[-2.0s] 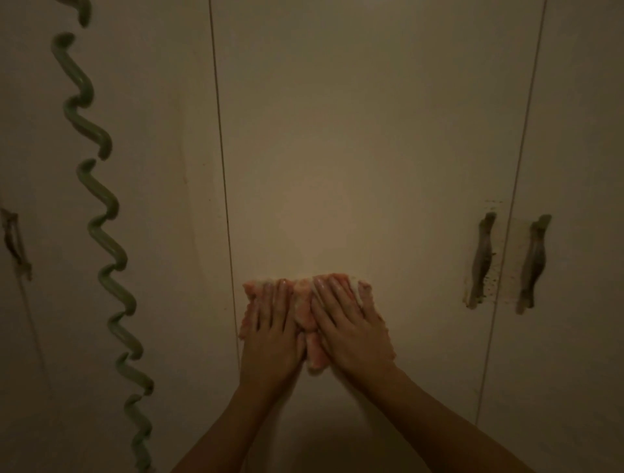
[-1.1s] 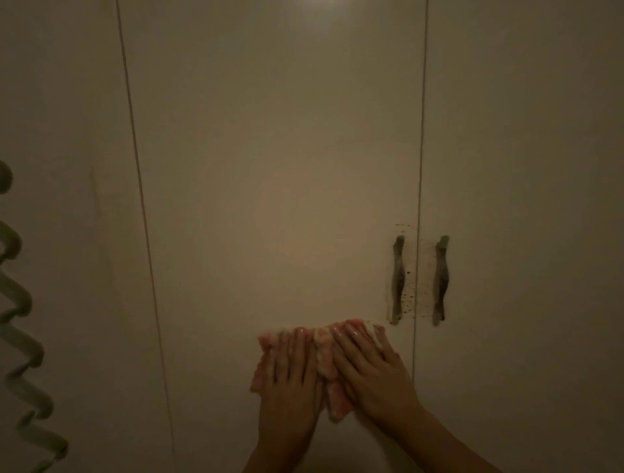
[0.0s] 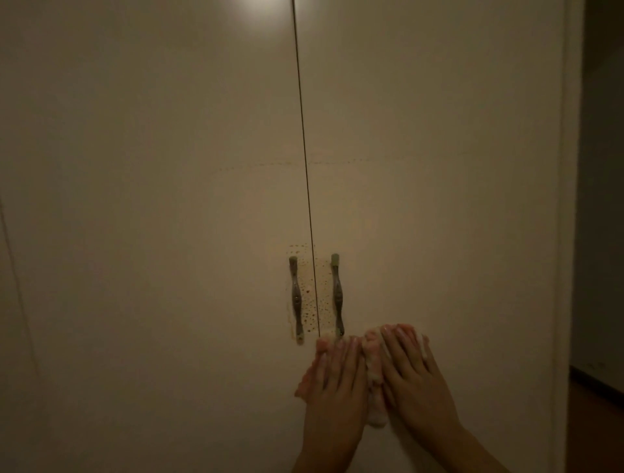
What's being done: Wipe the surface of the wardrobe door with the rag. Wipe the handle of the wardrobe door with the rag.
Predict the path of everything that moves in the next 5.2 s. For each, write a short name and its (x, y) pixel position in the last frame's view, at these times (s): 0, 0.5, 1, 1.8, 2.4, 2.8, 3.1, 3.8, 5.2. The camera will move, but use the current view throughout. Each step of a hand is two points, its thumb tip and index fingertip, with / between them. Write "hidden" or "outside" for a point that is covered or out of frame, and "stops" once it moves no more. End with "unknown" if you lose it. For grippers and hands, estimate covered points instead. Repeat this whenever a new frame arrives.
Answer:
pink and cream rag: (371, 373) (350, 368) (327, 372) (308, 304) (313, 341) (292, 255) (289, 274) (306, 317) (299, 276)
left hand: (359, 386)/(356, 349) (350, 380)/(348, 341) (342, 347)/(359, 341) (248, 321)/(272, 313) (264, 323)/(281, 316) (250, 316)/(268, 310) (247, 322)/(263, 316) (237, 327)/(254, 323) (193, 331)/(216, 325)
right hand: (381, 379)/(373, 333) (347, 358)/(348, 360) (312, 370)/(326, 322) (302, 314)/(311, 260) (310, 332)/(302, 310) (290, 236)/(274, 231) (303, 252)/(282, 247) (316, 289)/(302, 289) (292, 236)/(287, 213)

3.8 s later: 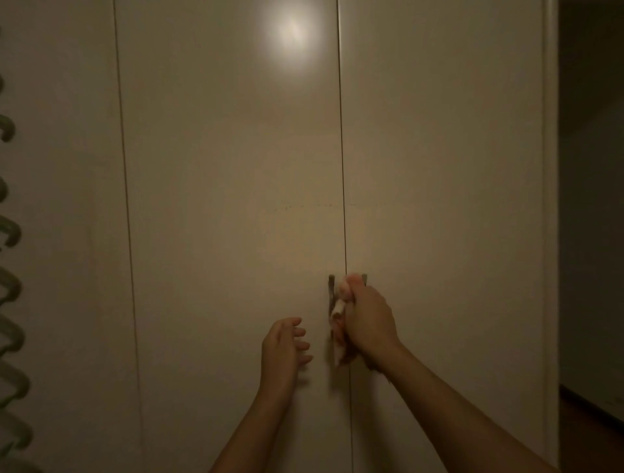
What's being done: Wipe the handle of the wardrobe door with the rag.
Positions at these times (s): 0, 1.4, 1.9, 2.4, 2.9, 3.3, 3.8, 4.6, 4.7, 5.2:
pink and cream rag: (344, 318) (336, 288) (343, 344) (347, 311) (355, 350) (382, 320) (362, 382) (298, 313) (300, 330) (328, 310)
left hand: (291, 324)/(304, 321) (262, 324)/(278, 320) (280, 337)/(295, 335) (287, 335)/(302, 334) (291, 342)/(306, 341) (292, 342)/(306, 340) (296, 349)/(311, 349) (263, 342)/(279, 342) (267, 344)/(283, 345) (273, 344)/(289, 344)
right hand: (352, 298)/(341, 297) (332, 258)/(328, 240) (341, 361)/(339, 332) (347, 308)/(343, 283) (349, 328)/(338, 325) (390, 281)/(377, 290) (362, 355)/(353, 359) (305, 298)/(305, 289) (308, 327)/(311, 298) (339, 288)/(330, 284)

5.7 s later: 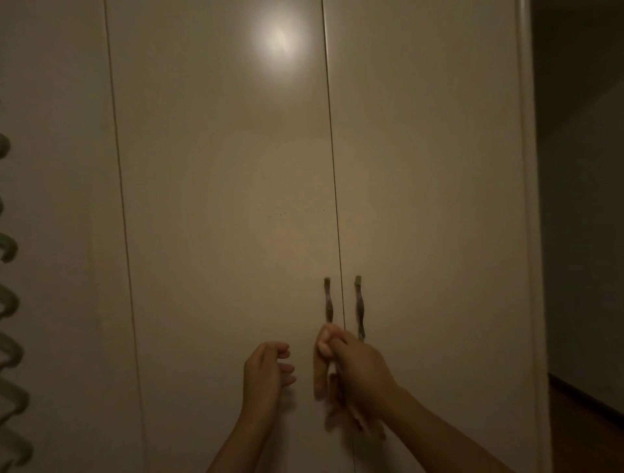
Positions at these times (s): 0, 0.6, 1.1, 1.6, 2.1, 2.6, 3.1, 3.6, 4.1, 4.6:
pink and cream rag: (332, 375) (363, 362) (404, 302) (418, 251) (338, 228) (224, 250) (323, 216) (469, 199) (517, 204) (456, 205)
left hand: (273, 351)/(289, 350) (294, 350)/(309, 349) (299, 341)/(315, 342) (286, 331)/(302, 334) (261, 305)/(278, 306) (195, 285)/(210, 285) (299, 253)/(313, 253) (401, 235)/(414, 239) (420, 240)/(433, 245) (379, 243)/(391, 248)
right hand: (332, 344)/(324, 355) (359, 328)/(349, 334) (422, 266)/(409, 283) (391, 256)/(405, 230) (317, 244)/(308, 212) (209, 262)/(200, 243) (327, 240)/(320, 225) (457, 225)/(458, 191) (503, 226)/(512, 194) (444, 219)/(447, 187)

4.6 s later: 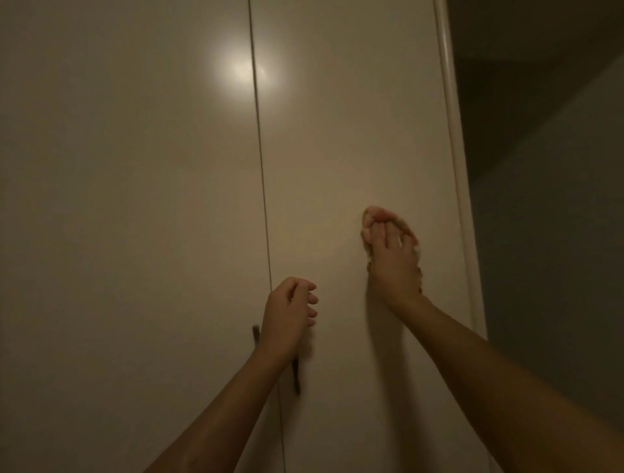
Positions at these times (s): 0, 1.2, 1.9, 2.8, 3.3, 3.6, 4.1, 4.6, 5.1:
pink and cream rag: (388, 239) (94, 255) (69, 339) outside (268, 447) (336, 445) (451, 422) (390, 461) outside
left hand: (302, 285)/(316, 290) outside/(25, 329) outside/(16, 400) outside outside (271, 470)/outside (292, 465)/(306, 472) (284, 468)/outside (234, 470)/outside
right hand: (377, 254)/(379, 220) (66, 272)/(51, 243) (52, 390)/(37, 365) outside outside (346, 465)/(337, 444) (453, 448)/(448, 415) (380, 434)/(379, 444) outside/(255, 468)

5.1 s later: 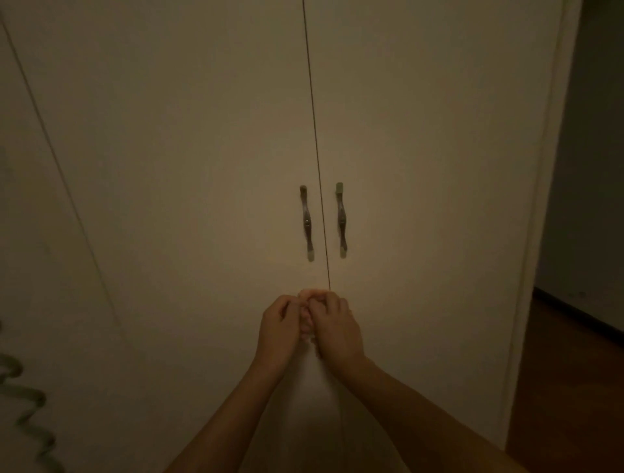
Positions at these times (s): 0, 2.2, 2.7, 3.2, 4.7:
pink and cream rag: (312, 312) (535, 204) (534, 98) (451, 230) (400, 262)
left hand: (296, 302)/(309, 308) (459, 273)/(472, 278) (444, 246)/(458, 250) (441, 263)/(458, 265) (388, 250)/(398, 259)
right hand: (312, 331)/(310, 306) (552, 173)/(538, 186) (545, 83)/(540, 63) (454, 242)/(446, 220) (389, 285)/(382, 274)

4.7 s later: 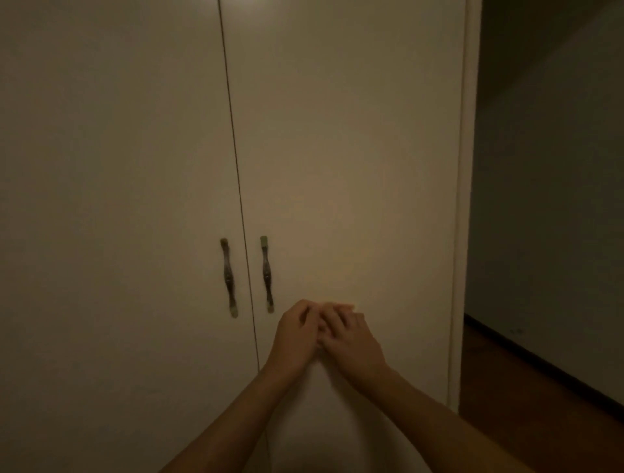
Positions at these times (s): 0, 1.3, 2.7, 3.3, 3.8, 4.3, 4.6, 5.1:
pink and cream rag: (331, 318) (296, 280) (424, 315) (388, 212) (269, 177) (125, 179) (51, 211) outside
left hand: (315, 308)/(324, 318) (244, 274)/(257, 280) (330, 289)/(343, 296) (306, 240)/(318, 247) (167, 190)/(184, 196) outside/(16, 215) outside outside
right hand: (319, 344)/(313, 330) (303, 300)/(293, 277) (418, 319)/(421, 289) (389, 188)/(387, 189) (268, 173)/(269, 146) (129, 195)/(112, 155) (77, 232)/(59, 204) (3, 321)/outside

